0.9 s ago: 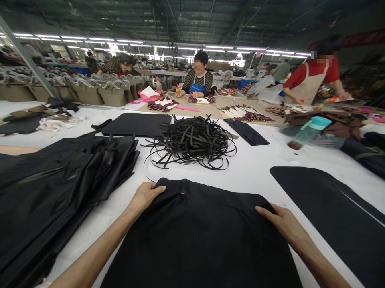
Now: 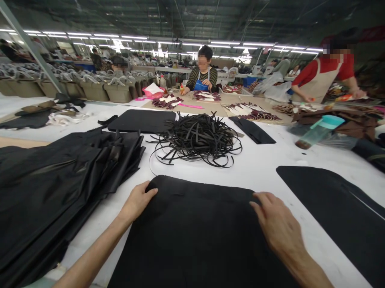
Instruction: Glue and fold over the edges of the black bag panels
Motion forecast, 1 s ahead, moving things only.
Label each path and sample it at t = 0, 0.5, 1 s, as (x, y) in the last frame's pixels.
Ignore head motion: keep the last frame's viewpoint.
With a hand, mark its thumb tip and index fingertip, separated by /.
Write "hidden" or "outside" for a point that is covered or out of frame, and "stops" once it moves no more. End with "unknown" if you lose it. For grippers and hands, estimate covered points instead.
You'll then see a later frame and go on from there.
black fabric bag panel with a slit: (203, 236) (208, 231) (200, 229)
left hand: (158, 188)/(158, 189) (182, 227)/(188, 203) (173, 218)/(168, 202)
right hand: (253, 203)/(252, 198) (191, 221)/(185, 204) (205, 221)/(209, 204)

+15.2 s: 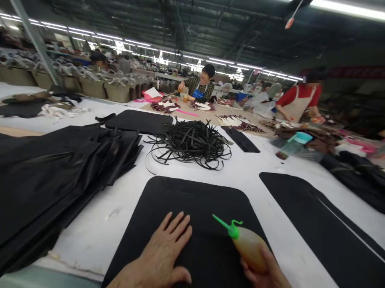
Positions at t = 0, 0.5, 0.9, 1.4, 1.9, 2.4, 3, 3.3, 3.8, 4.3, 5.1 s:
glue squeeze bottle with green nozzle: (251, 249) (254, 232) (250, 221) (237, 209) (227, 201) (225, 192) (213, 197) (202, 193) (192, 190) (189, 189) (193, 187)
left hand: (194, 287)/(196, 229) (191, 263)/(194, 228) (175, 234)/(179, 219) (162, 217)/(161, 201) (163, 212)/(162, 200) (159, 211)/(163, 200) (162, 208)/(164, 195) (162, 213)/(162, 193) (162, 214)/(161, 191) stops
right hand: (257, 238)/(249, 237) (262, 224)/(255, 221) (258, 219)/(250, 212) (244, 205)/(235, 205) (229, 195)/(229, 196) (224, 190)/(230, 187) (212, 193)/(223, 185) (200, 192)/(210, 184) (189, 190)/(199, 179) (185, 190)/(195, 178) (189, 185)/(201, 177)

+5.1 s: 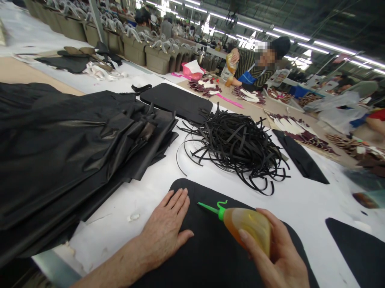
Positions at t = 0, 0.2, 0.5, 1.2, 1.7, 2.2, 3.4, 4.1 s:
glue squeeze bottle with green nozzle: (245, 227) (245, 227) (244, 226) (240, 226) (256, 229) (249, 234) (284, 257) (306, 273)
right hand: (245, 228)/(256, 211) (245, 229)/(256, 211) (243, 225)/(254, 210) (237, 228)/(249, 211) (256, 229)/(270, 215) (247, 237)/(260, 219) (281, 258)/(295, 243) (304, 275)/(318, 260)

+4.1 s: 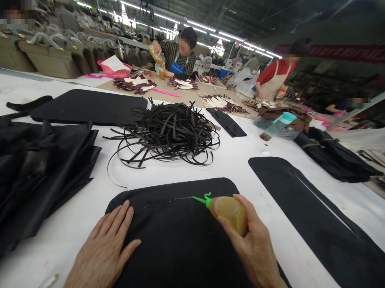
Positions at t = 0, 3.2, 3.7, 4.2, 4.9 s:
glue squeeze bottle with green nozzle: (227, 212) (274, 215) (236, 215) (251, 214) (255, 217)
right hand: (224, 215)/(233, 197) (275, 214)/(281, 205) (233, 218)/(243, 201) (247, 216)/(259, 201) (248, 219)/(265, 203)

